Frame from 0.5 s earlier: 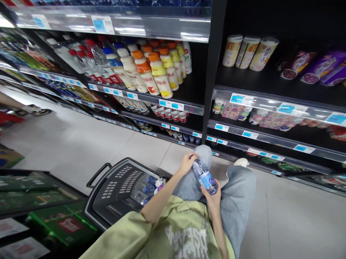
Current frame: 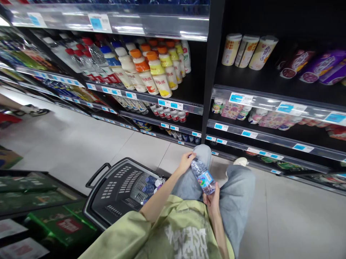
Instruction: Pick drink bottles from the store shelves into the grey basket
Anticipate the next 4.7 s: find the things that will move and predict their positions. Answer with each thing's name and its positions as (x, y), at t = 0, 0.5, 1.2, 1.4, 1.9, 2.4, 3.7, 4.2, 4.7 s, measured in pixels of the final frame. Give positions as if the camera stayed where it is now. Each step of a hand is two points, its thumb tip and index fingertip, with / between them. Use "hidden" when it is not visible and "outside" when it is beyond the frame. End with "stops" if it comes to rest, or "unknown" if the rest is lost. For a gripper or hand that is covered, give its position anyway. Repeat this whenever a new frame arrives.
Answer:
clear water bottle with blue Ganten label: (203, 176) (194, 179) (176, 186) (162, 183) (137, 192) (137, 208) (147, 207) (151, 199) (152, 201)
left hand: (196, 154)/(193, 160) (182, 163)/(181, 168) (161, 174)/(159, 183) (145, 173)/(144, 181) (130, 190)/(127, 194) (133, 210)/(130, 210) (146, 202)/(143, 200) (152, 189)/(152, 190) (154, 194)/(152, 191)
right hand: (216, 182)/(205, 195) (205, 188)/(204, 183) unknown

